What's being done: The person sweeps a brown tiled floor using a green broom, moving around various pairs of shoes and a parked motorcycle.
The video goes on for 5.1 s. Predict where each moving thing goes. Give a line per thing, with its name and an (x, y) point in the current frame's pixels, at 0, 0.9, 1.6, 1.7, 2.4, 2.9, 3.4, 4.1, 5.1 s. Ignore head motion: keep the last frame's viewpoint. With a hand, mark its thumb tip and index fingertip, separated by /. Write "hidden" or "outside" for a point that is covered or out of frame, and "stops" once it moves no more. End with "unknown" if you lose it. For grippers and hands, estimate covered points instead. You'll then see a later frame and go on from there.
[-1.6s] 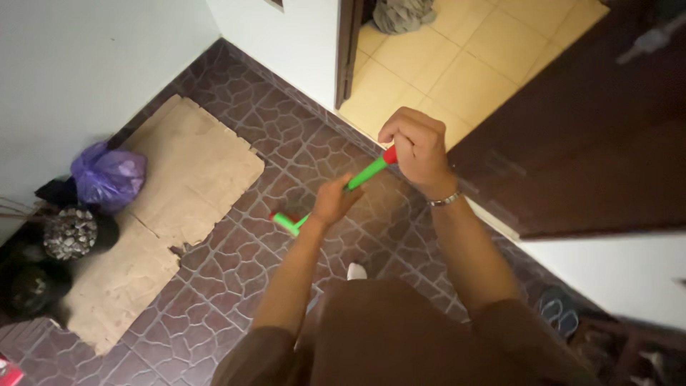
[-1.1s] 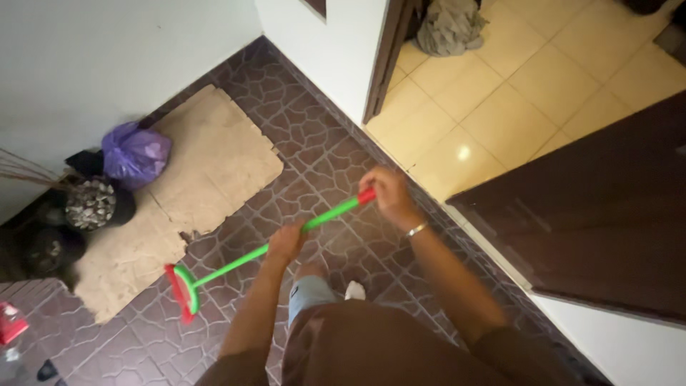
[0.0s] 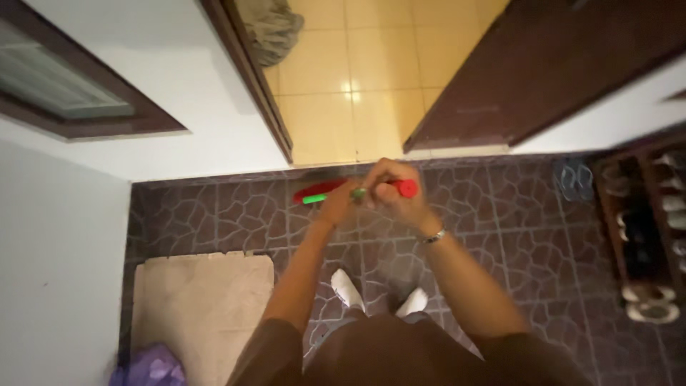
green broom with red bristles: (355, 194) outside outside outside (337, 222) (348, 180) (341, 291) outside (271, 236)
left hand: (359, 198)/(361, 183) (396, 359)/(396, 347) outside (393, 366)/(390, 352) (352, 220)/(357, 214) (359, 180)/(356, 175) (344, 280)/(335, 278) outside (287, 217)/(273, 213)
right hand: (378, 186)/(371, 187) outside outside outside (321, 235)/(340, 251) (366, 76)/(378, 95) (330, 204)/(339, 213) outside (243, 228)/(265, 216)

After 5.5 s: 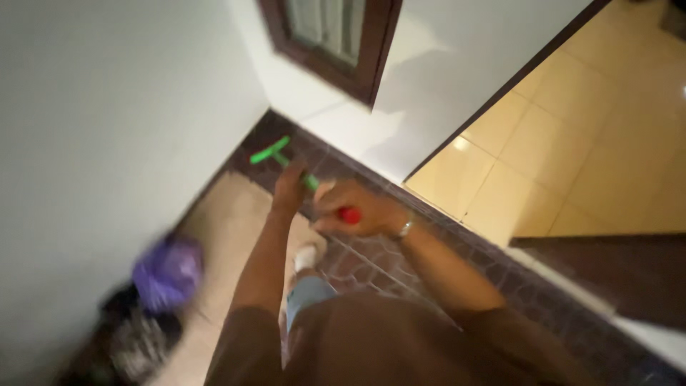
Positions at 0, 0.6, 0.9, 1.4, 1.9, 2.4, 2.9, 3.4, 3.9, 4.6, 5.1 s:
green broom with red bristles: (307, 179) (295, 170) (321, 287) outside (353, 300) outside outside outside outside outside outside
left hand: (305, 179)/(305, 169) (305, 186)/(311, 180) (337, 292)/(342, 287) outside (360, 292)/(366, 290) outside/(354, 384) outside outside outside outside outside
right hand: (319, 230)/(342, 224) (282, 165)/(293, 182) (304, 319)/(297, 338) outside (306, 353)/(305, 369) outside outside outside outside outside unknown

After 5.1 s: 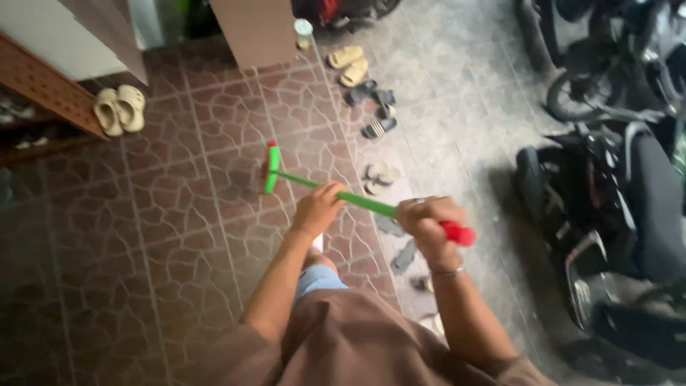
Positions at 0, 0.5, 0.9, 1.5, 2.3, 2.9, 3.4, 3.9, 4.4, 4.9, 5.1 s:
green broom with red bristles: (343, 196) (238, 106) (298, 26) outside outside (241, 97) (49, 246) (247, 304) (328, 338) outside outside
left hand: (342, 200)/(342, 190) (246, 132)/(248, 125) (306, 64)/(306, 58) outside (316, 47)/(325, 40) (253, 142)/(263, 149) (86, 263)/(86, 278) (256, 295)/(261, 304) (328, 321)/(329, 331) outside outside
right hand: (419, 222)/(429, 233) (271, 85)/(287, 101) outside outside outside (116, 46)/(123, 76) outside (145, 341)/(145, 322) (231, 385)/(233, 361) outside outside

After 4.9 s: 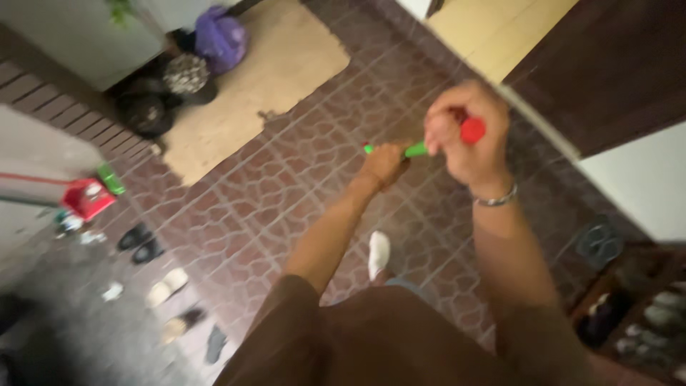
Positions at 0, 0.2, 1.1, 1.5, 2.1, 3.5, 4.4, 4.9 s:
green broom with red bristles: (407, 152) (455, 113) (307, 118) outside outside (109, 17) (34, 44) outside
left hand: (407, 163)/(412, 145) (444, 133)/(451, 118) (318, 137)/(318, 130) (323, 4)/outside outside (137, 53)/(136, 53) (86, 87)/(85, 98) (2, 89)/outside
right hand: (438, 114)/(443, 111) (494, 58)/(506, 47) (368, 40)/(363, 45) outside outside outside outside outside

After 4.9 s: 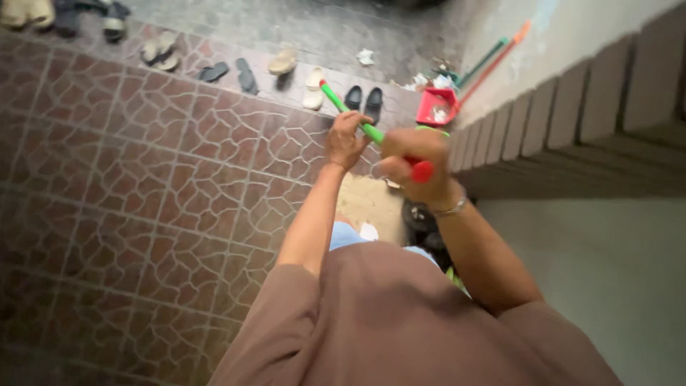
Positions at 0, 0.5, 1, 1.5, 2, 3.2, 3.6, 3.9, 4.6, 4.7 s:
green broom with red bristles: (366, 128) (205, 217) (124, 218) (100, 65) outside outside outside outside outside outside
left hand: (371, 130)/(367, 120) (231, 210)/(223, 211) (165, 212)/(150, 206) (167, 79)/(151, 66) (48, 49)/(42, 48) outside outside outside outside outside
right hand: (377, 161)/(395, 165) (222, 163)/(254, 174) (93, 180)/(112, 183) (5, 83)/(34, 67) outside outside outside outside outside outside

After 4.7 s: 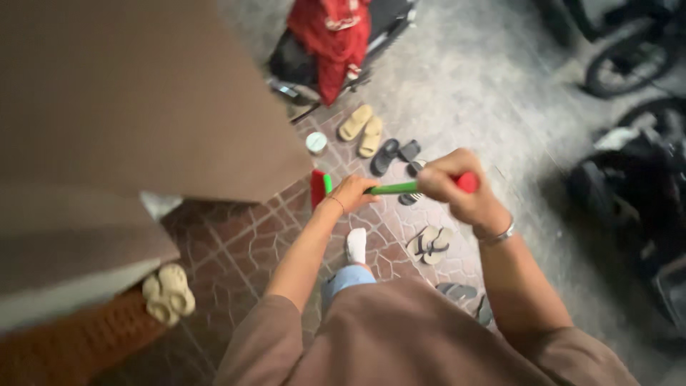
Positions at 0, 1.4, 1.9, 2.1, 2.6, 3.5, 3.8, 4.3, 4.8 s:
green broom with red bristles: (374, 190) outside outside outside outside outside outside outside outside
left hand: (377, 199)/(378, 190) outside outside outside outside outside outside outside outside
right hand: (425, 178)/(437, 198) outside outside outside outside outside outside outside outside

